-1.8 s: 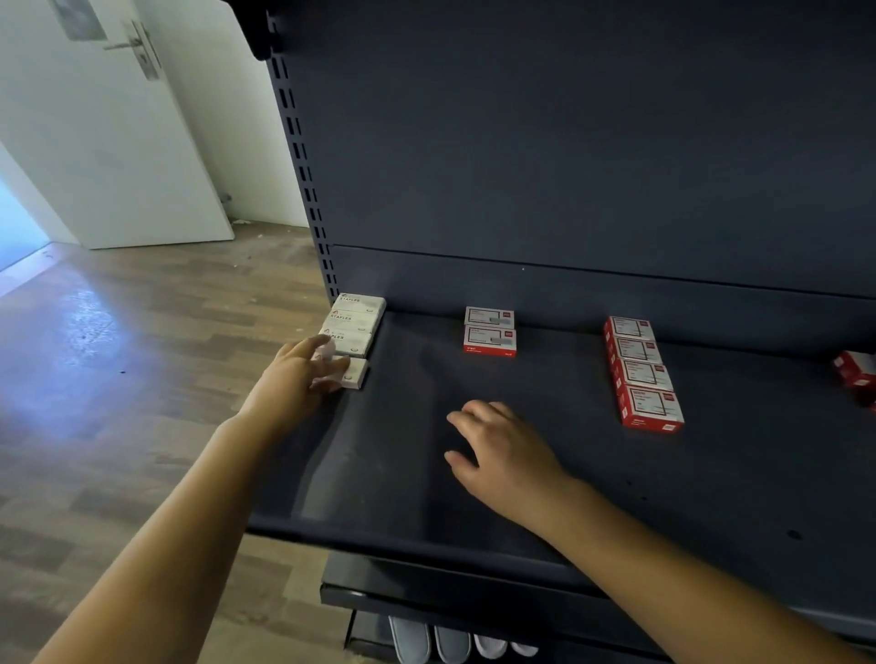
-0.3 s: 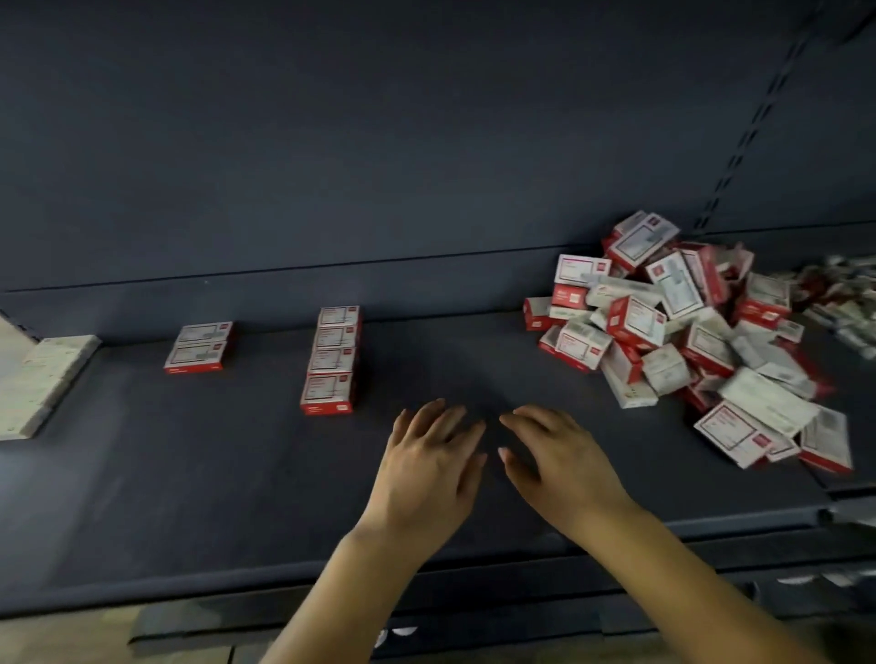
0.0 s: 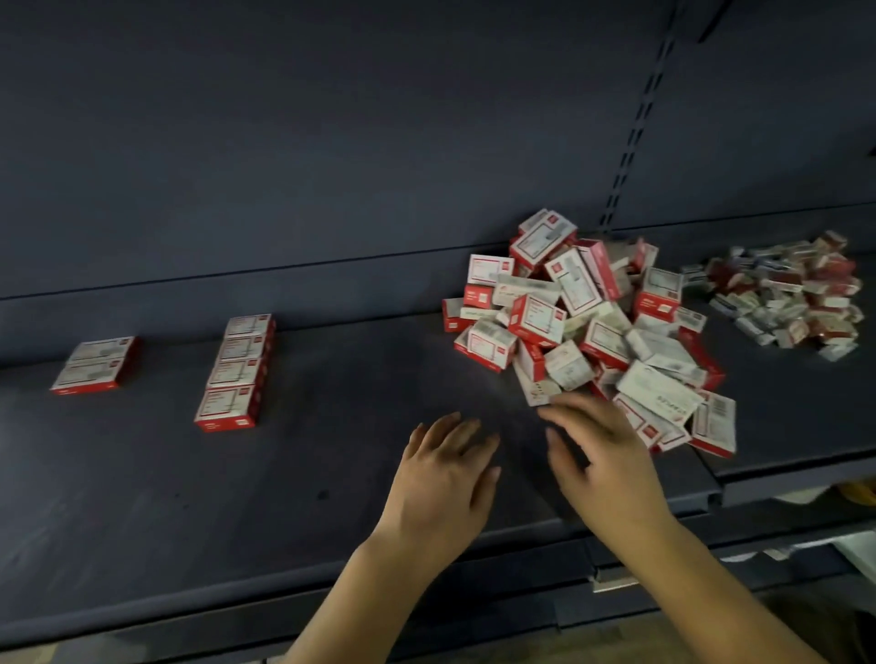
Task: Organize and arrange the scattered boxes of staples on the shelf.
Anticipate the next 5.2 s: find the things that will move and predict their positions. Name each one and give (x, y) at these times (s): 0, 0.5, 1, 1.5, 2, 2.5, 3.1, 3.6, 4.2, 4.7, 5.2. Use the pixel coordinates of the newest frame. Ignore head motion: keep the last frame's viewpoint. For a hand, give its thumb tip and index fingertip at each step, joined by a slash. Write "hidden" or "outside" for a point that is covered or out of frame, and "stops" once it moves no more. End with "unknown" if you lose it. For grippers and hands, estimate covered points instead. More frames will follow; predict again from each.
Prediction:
red and white small box: (638, 424) (625, 425) (589, 434) (473, 457) (279, 485) (233, 443) (221, 438) stops
flat white staples box: (660, 393) (660, 393) (660, 393) (660, 393) (660, 393) (660, 393) (660, 393) (660, 393) (655, 393) (645, 399) (541, 408)
left hand: (490, 466)/(490, 446) (563, 478)/(559, 464) (537, 461)/(537, 427) (443, 479)/(435, 413) (278, 503)/(288, 460) (223, 456)/(232, 437) (241, 456)/(248, 412) (428, 469)/(438, 429) (576, 457)/(579, 427) (554, 451)/(555, 419) (544, 434)/(546, 426)
right hand: (555, 424)/(547, 406) (627, 445)/(647, 407) (596, 435)/(600, 420) (487, 445)/(479, 433) (285, 460)/(281, 445) (260, 466)/(260, 432) (301, 481)/(301, 444) (455, 481)/(460, 440) (666, 413)/(674, 376) (651, 407)/(657, 371) (546, 424)/(554, 388)

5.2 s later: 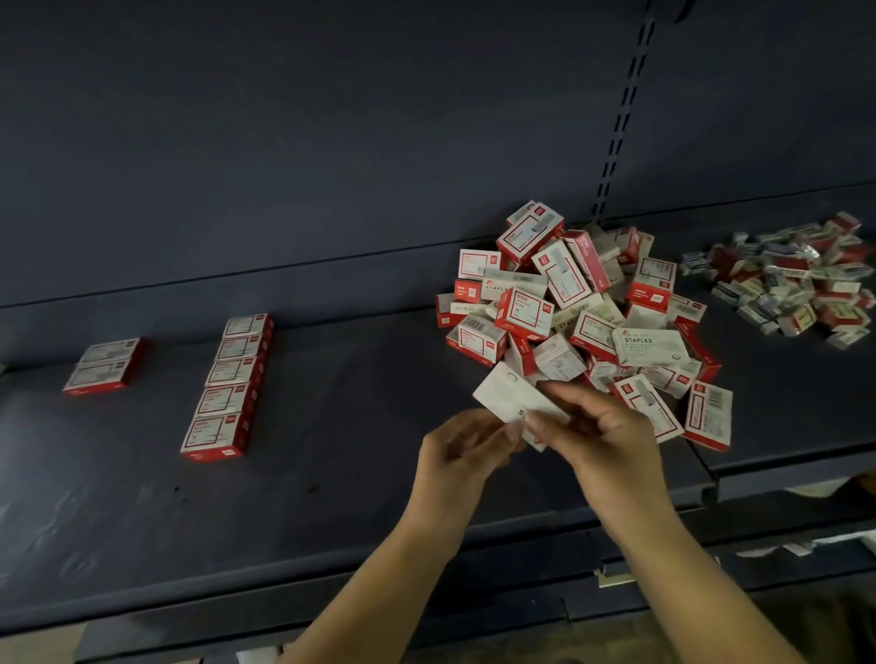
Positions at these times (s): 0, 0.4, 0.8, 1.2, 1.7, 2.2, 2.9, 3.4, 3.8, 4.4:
flat white staples box: (520, 403) (450, 417) (436, 440) (353, 443) (158, 446) outside outside outside outside outside
left hand: (521, 429)/(525, 421) (442, 409)/(450, 390) (427, 422)/(426, 399) (325, 437)/(324, 407) (68, 470)/(97, 446) outside outside outside outside outside
right hand: (524, 419)/(531, 383) (499, 423)/(499, 393) (427, 469)/(429, 398) (356, 468)/(349, 406) (149, 475)/(151, 410) outside outside outside outside outside/(1, 480)

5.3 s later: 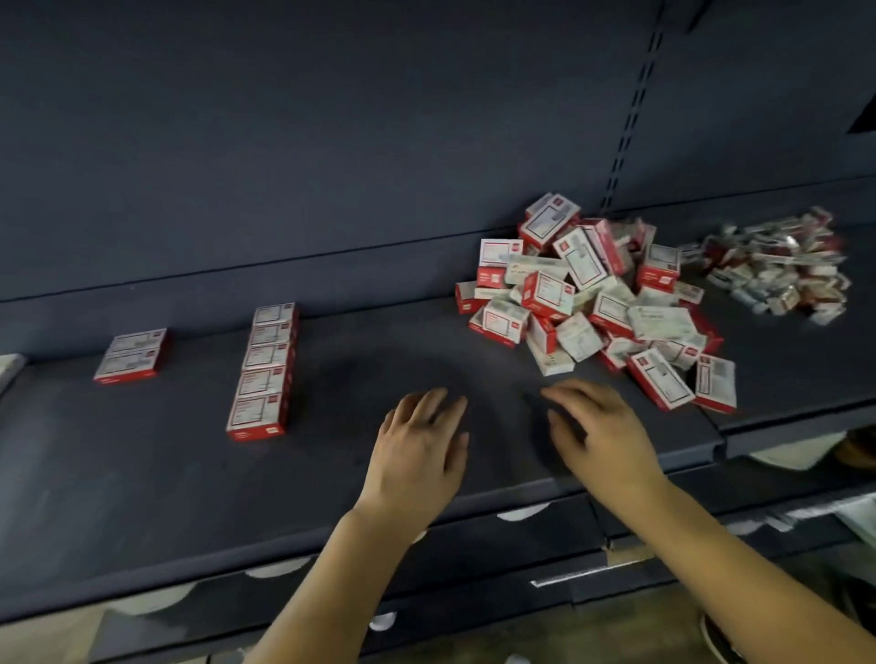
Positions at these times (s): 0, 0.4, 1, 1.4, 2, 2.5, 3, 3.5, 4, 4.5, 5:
white paper clips box: (579, 337) (579, 337) (592, 349) (593, 374) (512, 459) (462, 394) (410, 338) (388, 315) (395, 300) stops
left hand: (462, 434)/(458, 413) (503, 411)/(498, 371) (503, 417)/(499, 376) (528, 405)/(527, 380) (490, 468)/(483, 442) (462, 409)/(454, 368) (415, 341)/(421, 337) (392, 311)/(397, 298) (395, 299)/(403, 280) (417, 335)/(410, 309) (532, 305)/(520, 291)
right hand: (558, 408)/(551, 390) (583, 355)/(573, 322) (591, 378)/(583, 344) (589, 356)/(594, 348) (534, 431)/(514, 430) (477, 382)/(467, 368) (444, 314)/(447, 300) (439, 330)/(439, 310) (438, 339)/(435, 324) (468, 359)/(463, 340) (567, 317)/(566, 281)

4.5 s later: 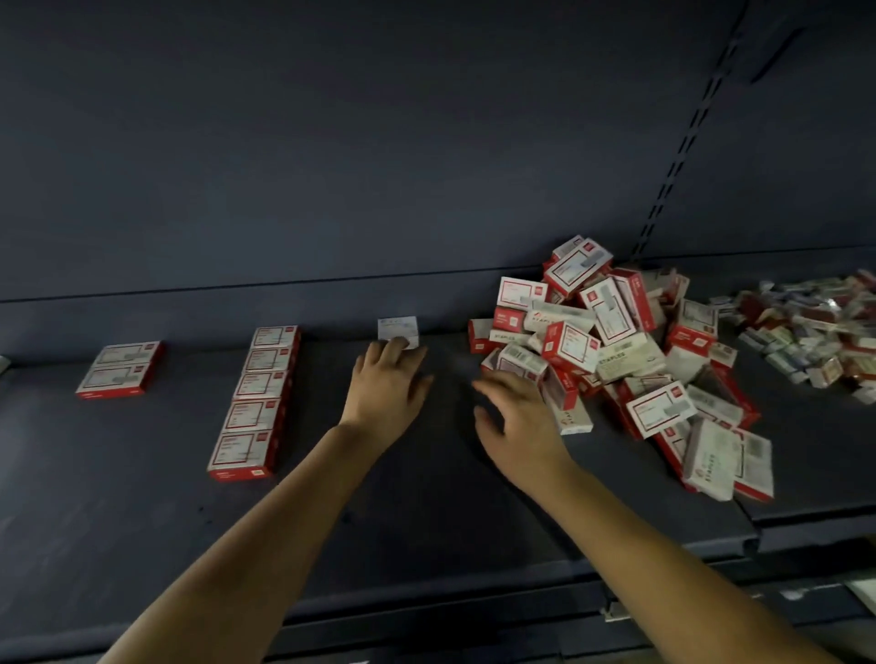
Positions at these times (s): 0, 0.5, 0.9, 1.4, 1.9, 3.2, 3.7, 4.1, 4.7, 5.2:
red and white small box: (571, 346) (571, 347) (567, 346) (564, 375) (354, 483) (231, 491) stops
red and white small box: (480, 335) (480, 335) (480, 335) (480, 335) (480, 335) (480, 335) (480, 335) (481, 333) (469, 343) (451, 394)
left hand: (424, 375)/(419, 345) (554, 363)/(541, 343) (523, 393)/(531, 353) (483, 441)/(485, 400) (337, 513)/(337, 449) (251, 524)/(262, 482) (452, 366)/(461, 340) (493, 341)/(488, 324) (477, 349)/(463, 335) (454, 403)/(445, 374)
right hand: (477, 411)/(474, 388) (589, 374)/(592, 334) (575, 364)/(581, 323) (563, 405)/(581, 363) (362, 521)/(368, 464) (316, 487)/(326, 440) (473, 423)/(472, 396) (522, 368)/(513, 348) (502, 384)/(494, 353) (518, 378)/(521, 373)

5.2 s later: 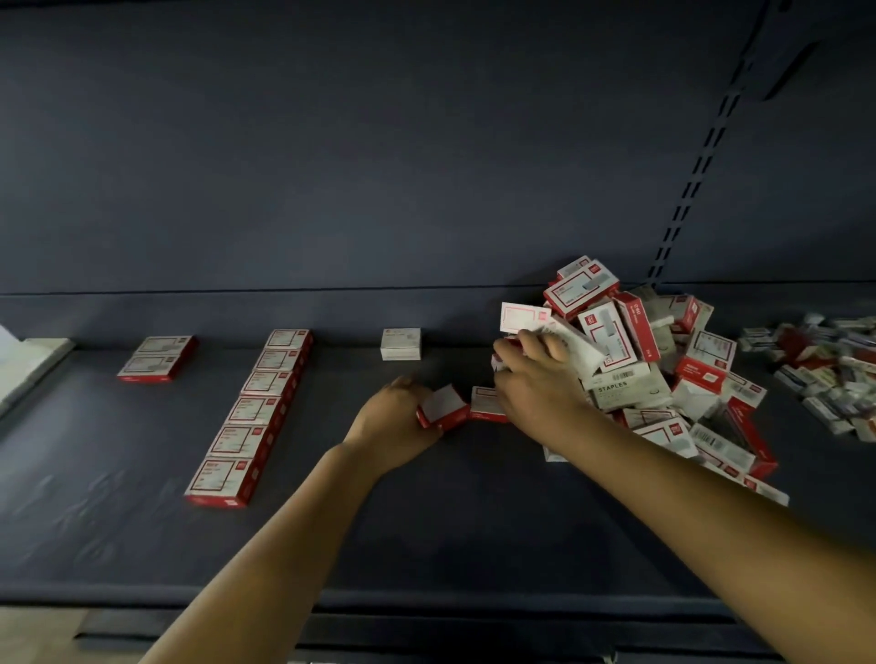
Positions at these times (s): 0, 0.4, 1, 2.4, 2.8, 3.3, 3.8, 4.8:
red and white small box: (442, 408) (450, 439) (438, 437) (250, 491) (206, 543) (218, 521) (223, 520) hidden
left hand: (442, 418)/(439, 387) (451, 454)/(444, 408) (426, 463)/(422, 402) (224, 525)/(235, 447) (189, 571)/(219, 510) (195, 539)/(221, 508) (205, 543)/(228, 510) (356, 418)/(356, 369)
right hand: (514, 398)/(516, 393) (492, 401)/(495, 387) (470, 450)/(446, 398) (246, 508)/(255, 472) (207, 545)/(215, 511) (220, 542)/(218, 505) (223, 535)/(239, 473) (434, 369)/(424, 343)

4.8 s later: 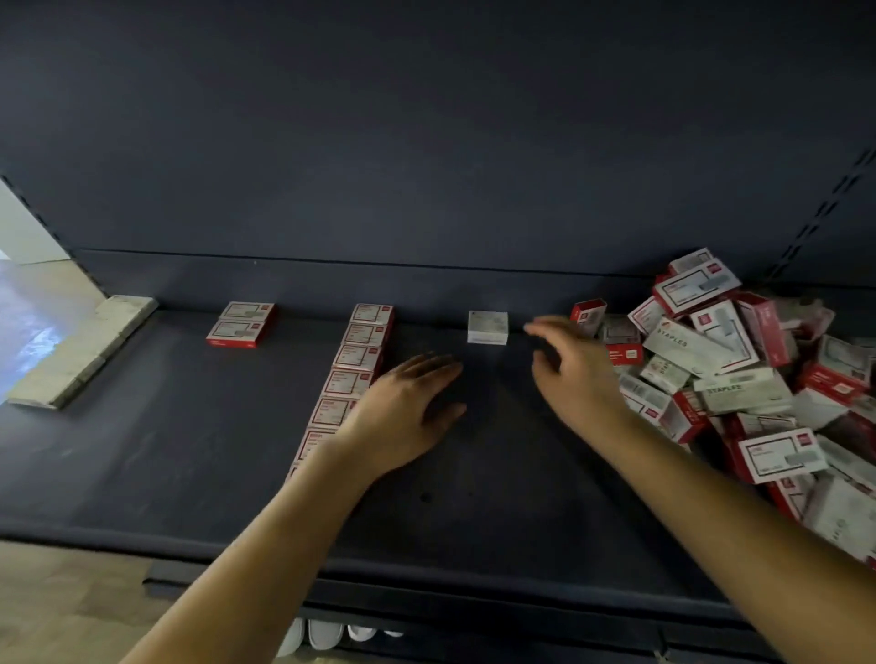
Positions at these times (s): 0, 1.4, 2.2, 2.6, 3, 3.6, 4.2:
flat red and white staples box: (589, 316) (539, 407) (385, 378) (194, 363) (189, 372) (213, 379) (209, 352)
left hand: (469, 400)/(462, 350) (513, 400)/(519, 394) (352, 379)/(350, 356) (201, 337)/(214, 322) (212, 357)/(223, 338) (224, 384)/(245, 359) (222, 355)/(243, 331)
right hand: (540, 357)/(529, 329) (570, 399)/(571, 366) (422, 378)/(404, 369) (270, 376)/(276, 370) (225, 373)/(229, 376) (215, 387)/(235, 348) (229, 394)/(242, 359)

